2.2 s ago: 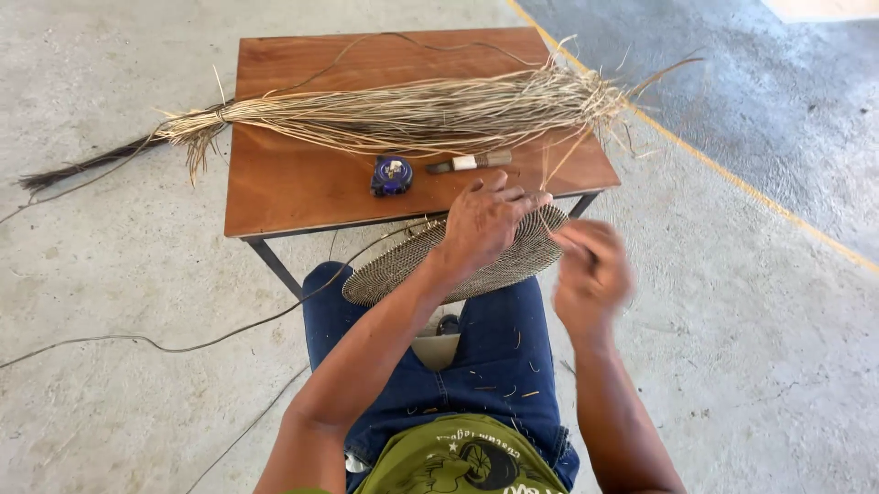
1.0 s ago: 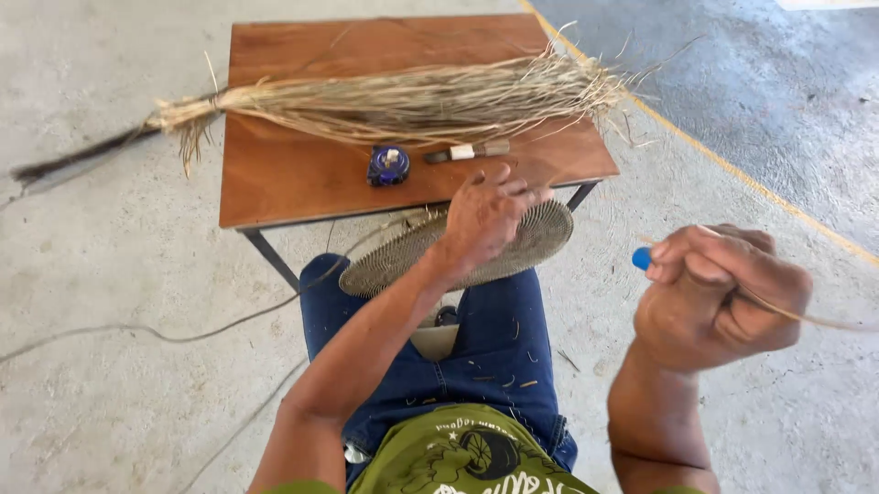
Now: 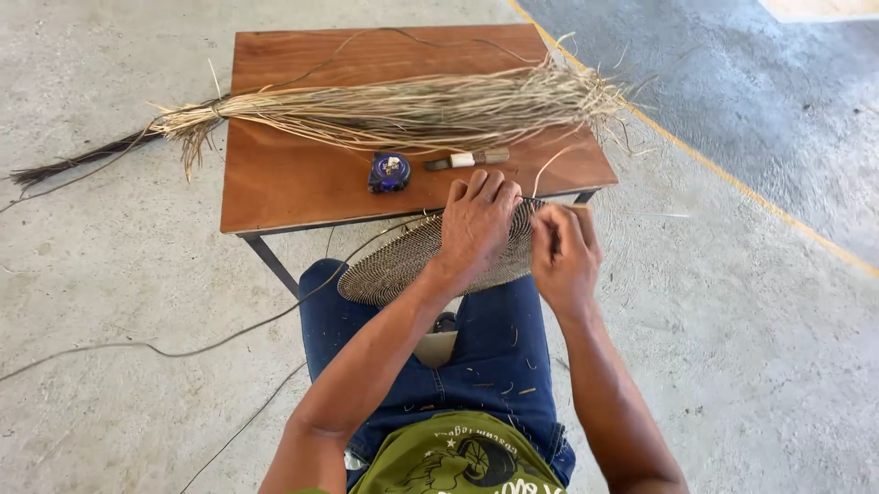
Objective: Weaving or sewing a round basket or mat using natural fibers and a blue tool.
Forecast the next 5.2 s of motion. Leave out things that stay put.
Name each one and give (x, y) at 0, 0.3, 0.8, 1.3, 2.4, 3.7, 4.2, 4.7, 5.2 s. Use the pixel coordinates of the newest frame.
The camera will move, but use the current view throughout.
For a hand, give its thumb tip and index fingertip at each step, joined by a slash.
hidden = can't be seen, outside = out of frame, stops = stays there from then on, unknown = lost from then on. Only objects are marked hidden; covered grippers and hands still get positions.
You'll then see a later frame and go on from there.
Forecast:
blue-handled awl: hidden hidden (647, 311) (576, 260) hidden hidden hidden (600, 262) hidden
left hand: (520, 201)/(515, 193) (521, 204)/(517, 195) (524, 209)/(520, 201) (525, 222)/(520, 214) (530, 207)/(527, 200) (529, 205)/(547, 189) stops
right hand: (538, 218)/(543, 214) (535, 215)/(537, 202) (691, 280)/(687, 286) (559, 189)/(559, 184) (622, 218)/(637, 210) (551, 212)/(552, 206) (533, 226)/(547, 201) (623, 223)/(623, 212) (557, 206)/(551, 201)

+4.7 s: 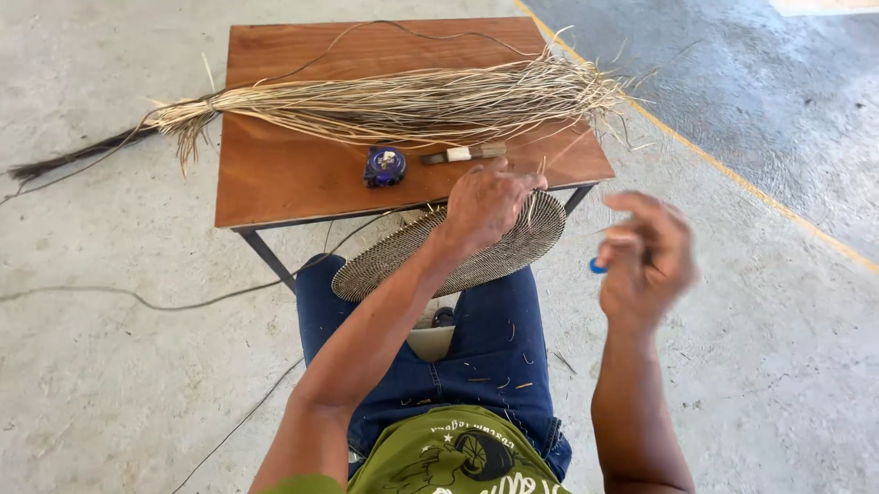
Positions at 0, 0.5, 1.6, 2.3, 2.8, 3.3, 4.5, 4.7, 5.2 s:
blue-handled awl: (597, 265) hidden hidden (618, 295) (568, 266) (576, 274) (586, 264) (587, 263) hidden
thin pale weaving strand: (556, 156) (545, 163) (559, 172) (508, 297) (542, 169) (546, 177) (534, 171) (547, 158) (562, 164)
left hand: (528, 198)/(542, 186) (529, 202)/(542, 188) (518, 194)/(512, 192) (525, 210)/(517, 204) (518, 228)/(520, 214) (518, 228)/(520, 211) (531, 213)/(525, 197) (530, 203)/(527, 186) (530, 205)/(521, 200)
right hand: (619, 226)/(619, 215) (554, 209)/(548, 204) (530, 204)/(539, 192) (674, 279)/(665, 269) (551, 197)/(550, 194) (544, 211)/(538, 211) (547, 205)/(545, 200) (603, 211)/(607, 205) (550, 204)/(554, 201)

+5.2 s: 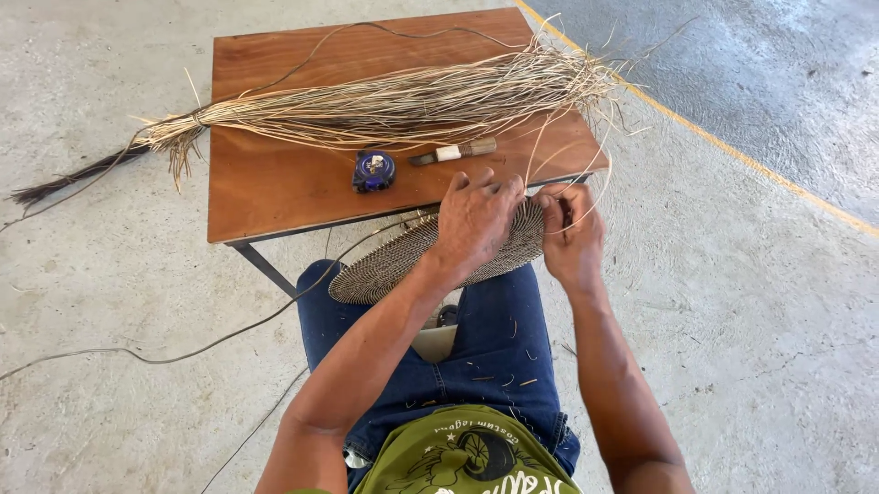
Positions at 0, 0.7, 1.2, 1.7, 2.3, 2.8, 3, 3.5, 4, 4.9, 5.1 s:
blue-handled awl: hidden hidden (593, 260) hidden hidden hidden hidden (600, 274) (586, 269) (567, 261) hidden
thin pale weaving strand: (552, 156) (530, 152) (568, 237) (526, 151) (522, 150) (533, 133) (542, 165) (531, 154) (498, 207) (624, 219) (612, 221)
left hand: (522, 200)/(513, 195) (515, 199)/(528, 182) (514, 189)/(522, 179) (512, 191)/(523, 175) (513, 198)/(524, 185) (516, 189)/(512, 178) (511, 190)/(513, 188) (507, 184)/(500, 184) (499, 216)/(503, 201) (512, 222)/(507, 210) (520, 213)/(510, 202)
right hand: (543, 198)/(546, 194) (532, 209)/(539, 193) (608, 229)/(610, 201) (571, 229)/(566, 217) (532, 196)/(533, 190) (552, 187)/(557, 175) (514, 225)/(519, 212) (623, 273)/(626, 272) (528, 188)/(526, 171) (530, 197)/(533, 182) (538, 195)/(540, 173)

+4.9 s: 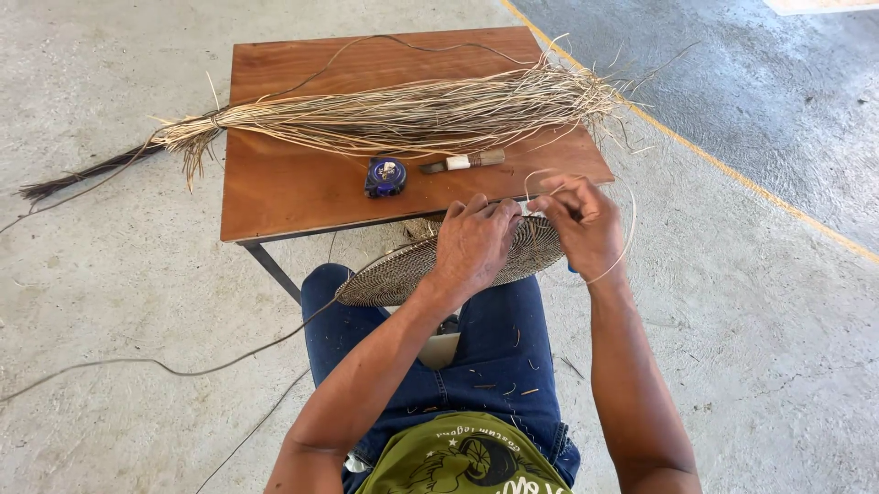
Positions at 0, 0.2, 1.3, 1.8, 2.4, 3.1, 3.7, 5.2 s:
blue-handled awl: (573, 266) hidden hidden hidden hidden (581, 271) (565, 301) hidden
thin pale weaving strand: (630, 226) (618, 227) (575, 172) (561, 172) (538, 158) (523, 157) (596, 161) (560, 188)
left hand: (519, 226)/(515, 214) (528, 217)/(518, 206) (520, 211)/(538, 192) (521, 204)/(532, 190) (519, 208)/(533, 192) (512, 198)/(524, 190) (527, 219)/(528, 212) (514, 227)/(536, 208)
right hand: (538, 202)/(541, 187) (546, 199)/(549, 178) (535, 184)/(535, 178) (529, 212)/(530, 201) (525, 227)/(528, 208) (600, 212)/(600, 201) (558, 235)/(560, 235) (530, 230)/(536, 220)

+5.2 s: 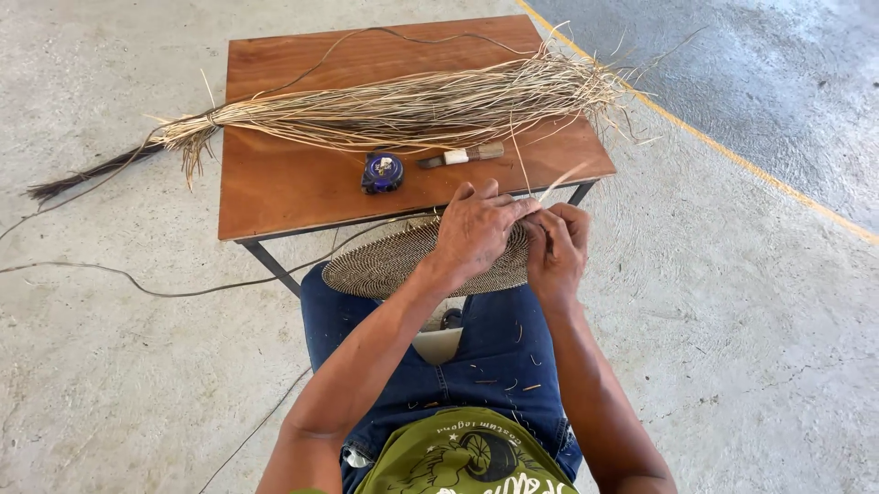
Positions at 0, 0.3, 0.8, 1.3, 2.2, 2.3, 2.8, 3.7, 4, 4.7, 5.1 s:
round woven mat: (439, 257) (444, 259) (440, 261) (440, 269) (440, 277) (440, 279) (439, 282) stops
blue-handled awl: hidden (699, 329) (618, 302) (570, 285) (576, 297) (576, 299) hidden hidden hidden hidden hidden
thin pale weaving strand: (560, 181) (538, 172) (514, 240) (601, 251) (608, 264) (603, 264) (592, 292) (608, 343) (608, 351) (608, 349) (607, 337)
left hand: (515, 222)/(537, 202) (517, 222)/(539, 206) (522, 246)/(539, 229) (511, 247)/(528, 214) (514, 264)/(521, 244) (517, 265)/(520, 250) (525, 271)/(518, 262) (522, 291)/(527, 271) stops
right hand: (531, 225)/(536, 214) (647, 277)/(642, 267) (537, 202)/(533, 191) (541, 220)/(542, 216) (538, 241)/(540, 232) (538, 243)/(541, 230) (536, 253)/(536, 239) (541, 272)/(537, 268) stops

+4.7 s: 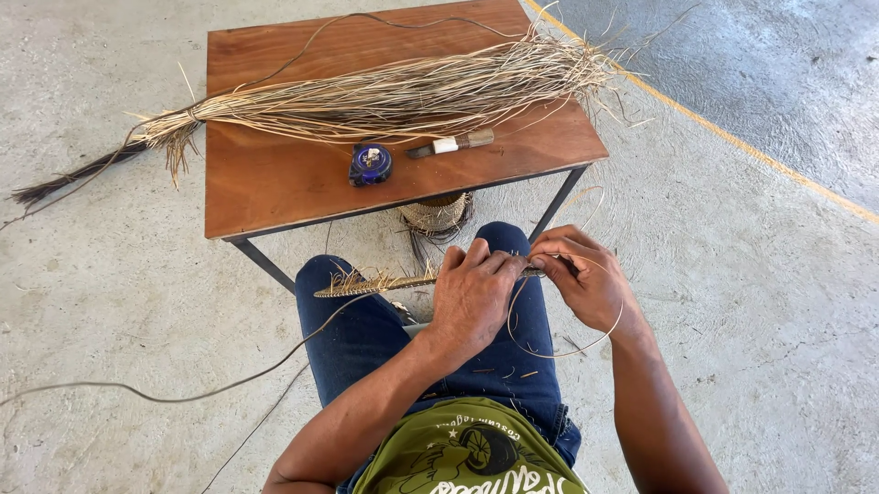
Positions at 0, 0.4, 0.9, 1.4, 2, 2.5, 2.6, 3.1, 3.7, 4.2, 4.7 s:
round woven mat: (433, 280) (432, 277) (435, 273) (435, 269) (442, 254) (453, 254) (449, 248) (443, 247) stops
blue-handled awl: hidden hidden hidden hidden hidden (584, 233) (575, 234) hidden hidden (620, 253) (573, 222)
thin pale weaving strand: (604, 336) (603, 324) (612, 284) (609, 288) (583, 231) (575, 177) (572, 181) (546, 141) (548, 139) (724, 204) (643, 169)
left hand: (517, 281)/(520, 259) (518, 277)/(519, 261) (515, 275)/(519, 257) (520, 261)/(520, 245) (520, 228)/(518, 217) (517, 217)/(547, 198) (512, 208)/(544, 192) (511, 202)/(536, 183) (512, 198)/(536, 184) (509, 193)/(515, 183) (505, 200)/(507, 194)
right hand: (534, 260)/(532, 256) (535, 259)/(532, 255) (536, 252)/(533, 255) (546, 239)/(545, 226) (551, 221)/(555, 219) (549, 176)/(553, 174) (548, 175)/(556, 170) (534, 208)/(537, 203) (540, 208)/(538, 199) (644, 209)/(640, 202) (544, 210)/(545, 203)

